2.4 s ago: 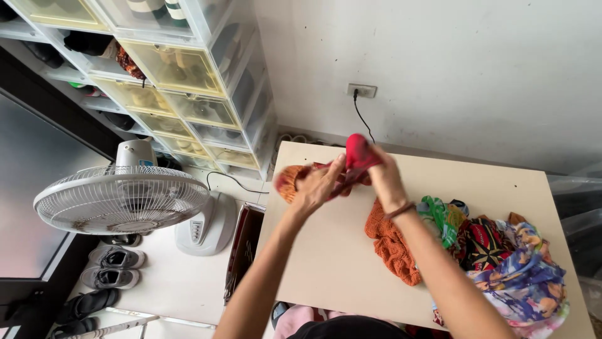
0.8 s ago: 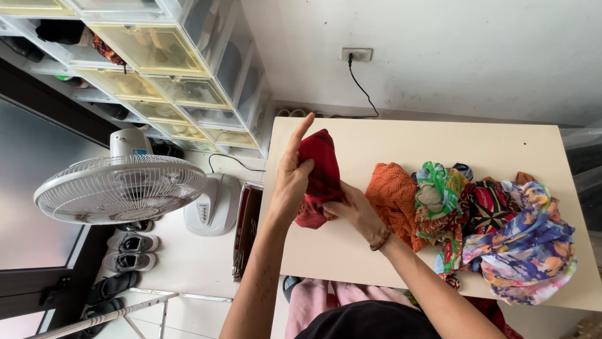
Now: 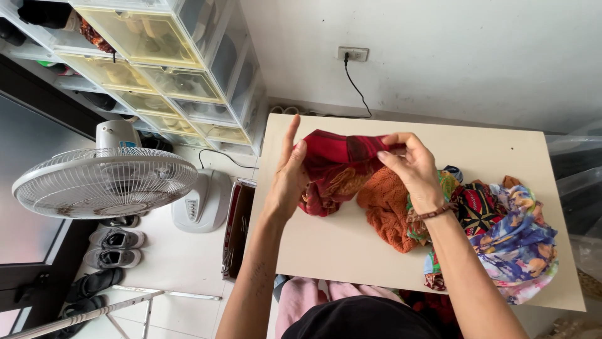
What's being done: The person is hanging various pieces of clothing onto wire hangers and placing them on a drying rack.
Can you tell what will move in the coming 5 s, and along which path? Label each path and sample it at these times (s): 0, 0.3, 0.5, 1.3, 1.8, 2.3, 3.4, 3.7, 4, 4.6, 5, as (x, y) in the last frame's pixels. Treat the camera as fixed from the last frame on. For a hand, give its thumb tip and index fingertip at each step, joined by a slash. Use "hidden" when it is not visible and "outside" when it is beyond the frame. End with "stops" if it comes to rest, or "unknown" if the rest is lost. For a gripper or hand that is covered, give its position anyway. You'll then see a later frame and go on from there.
red top with gold paisley pattern: (337, 169) (337, 186) (333, 175) (328, 188) (312, 181) (319, 168) (331, 177) (350, 175) (363, 176) (326, 167) (324, 165)
left hand: (306, 144)/(296, 117) (328, 140)/(340, 114) (317, 150)/(318, 118) (313, 164)/(322, 160) (291, 146)/(288, 140) (293, 140)/(289, 126) (305, 168)/(309, 157) (309, 179)/(300, 167) (327, 196)/(328, 184) (248, 139)/(247, 119) (230, 142)/(248, 141)
right hand: (381, 154)/(385, 143) (334, 165)/(343, 159) (348, 147)/(344, 147) (375, 150)/(376, 135) (347, 170)/(336, 171) (346, 144)/(340, 138) (352, 139)/(353, 139) (375, 125)/(380, 118) (382, 129)/(390, 122) (419, 128)/(409, 113) (414, 119)/(406, 119)

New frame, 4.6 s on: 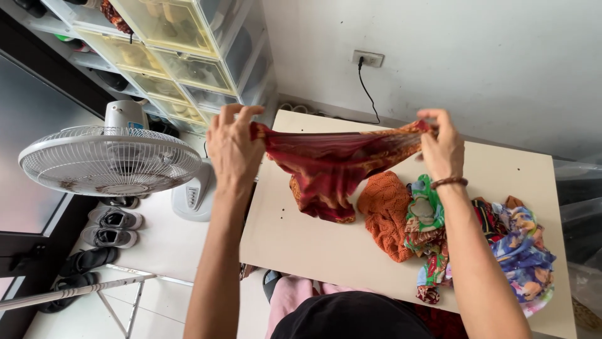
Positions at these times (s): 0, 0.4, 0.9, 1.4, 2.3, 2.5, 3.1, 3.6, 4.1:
red top with gold paisley pattern: (331, 168) (329, 165) (331, 212) (311, 227) (313, 211) stops
silver wire hanger: hidden hidden hidden hidden hidden hidden (214, 226) (198, 207) (173, 212)
left hand: (257, 131)/(258, 110) (239, 132)/(256, 133) (246, 183)/(253, 181) (241, 197)/(243, 190) (217, 238)/(220, 233) (214, 242)/(215, 235) (199, 245)/(203, 239) (190, 219)/(189, 223) (159, 233)/(159, 238)
right hand: (429, 138)/(422, 121) (426, 128)/(418, 128) (410, 177)/(405, 180) (351, 184)/(353, 176) (257, 207)/(270, 175) stops

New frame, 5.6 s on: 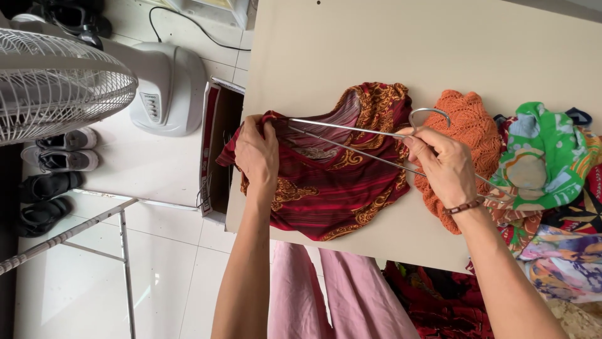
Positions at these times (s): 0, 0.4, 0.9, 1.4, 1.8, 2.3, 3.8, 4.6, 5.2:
red top with gold paisley pattern: (334, 169) (332, 176) (326, 162) (324, 163) (324, 172) (328, 180) outside hidden hidden
silver wire hanger: (400, 146) (348, 133) (272, 118) (268, 141) (278, 169) (308, 178) hidden hidden hidden
left hand: (267, 122)/(260, 122) (314, 132)/(306, 122) (266, 146)/(263, 135) (255, 158)/(253, 153) (258, 185)/(259, 176) (285, 198)/(283, 189) unknown
right hand: (407, 139)/(401, 133) (334, 124)/(329, 121) (366, 101)/(369, 105) (337, 91)/(344, 91) (390, 100)/(389, 99) (394, 136)/(395, 133) unknown

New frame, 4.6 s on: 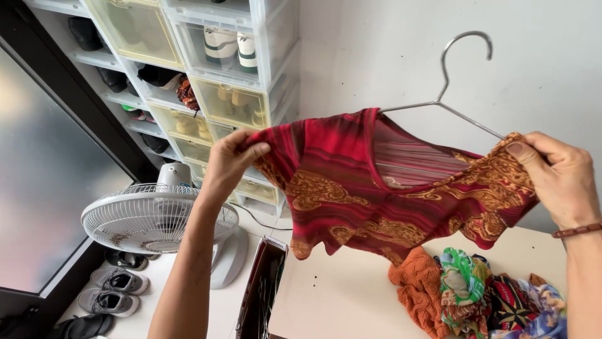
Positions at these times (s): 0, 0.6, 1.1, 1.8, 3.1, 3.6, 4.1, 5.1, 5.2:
red top with gold paisley pattern: (390, 193) (387, 196) (367, 163) (381, 174) (423, 167) (372, 179) (290, 244) outside outside
silver wire hanger: (438, 105) (428, 86) (383, 46) (400, 74) (517, 37) (429, 113) (349, 183) outside outside
left hand: (266, 146)/(265, 143) (381, 90)/(380, 86) (344, 45)/(341, 58) (349, 76)/(342, 58) (303, 250)/(306, 249) (250, 307)/(256, 303) outside outside unknown
right hand: (511, 147)/(510, 148) (507, 129)/(504, 130) (513, 181)/(510, 173) (418, 79)/(412, 86) (539, 49)/(533, 54) unknown

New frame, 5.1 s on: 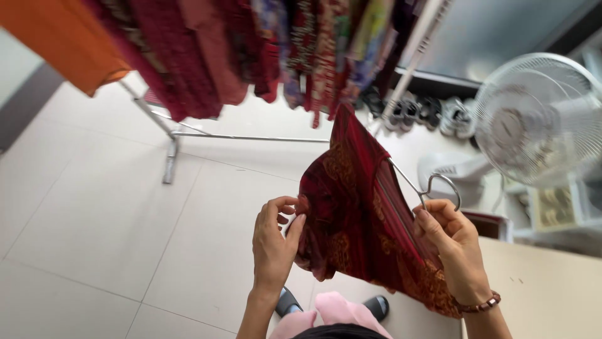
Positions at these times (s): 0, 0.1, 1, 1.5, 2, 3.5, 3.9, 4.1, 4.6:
red top with gold paisley pattern: (357, 217) (323, 212) (108, 244) (48, 169) (85, 106) outside outside stops
silver wire hanger: (419, 194) (376, 184) (64, 189) (67, 102) outside outside outside outside hidden
left hand: (302, 214)/(298, 207) (268, 211)/(263, 199) (103, 203)/(117, 200) (107, 126)/(117, 120) (95, 13)/(106, 8) outside outside outside (141, 93)/(144, 82)
right hand: (423, 214)/(417, 213) (387, 203)/(380, 202) (118, 181)/(113, 173) (126, 164)/(142, 147) (110, 85)/(115, 78) outside outside outside (165, 116)/(176, 108)

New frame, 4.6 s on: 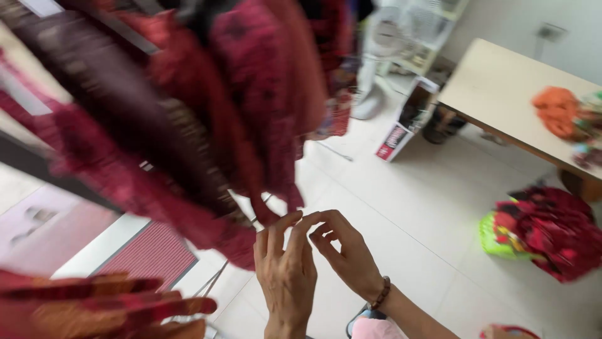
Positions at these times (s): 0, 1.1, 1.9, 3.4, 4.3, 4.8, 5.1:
blue multicolor floral garment: hidden outside outside outside (556, 121) (542, 137) (546, 130)
left hand: (303, 235)/(309, 216) (569, 199)/(586, 196) (591, 89)/outside outside outside (595, 101)/(596, 93) outside/(599, 91)
right hand: (314, 237)/(311, 223) outside outside outside outside outside outside

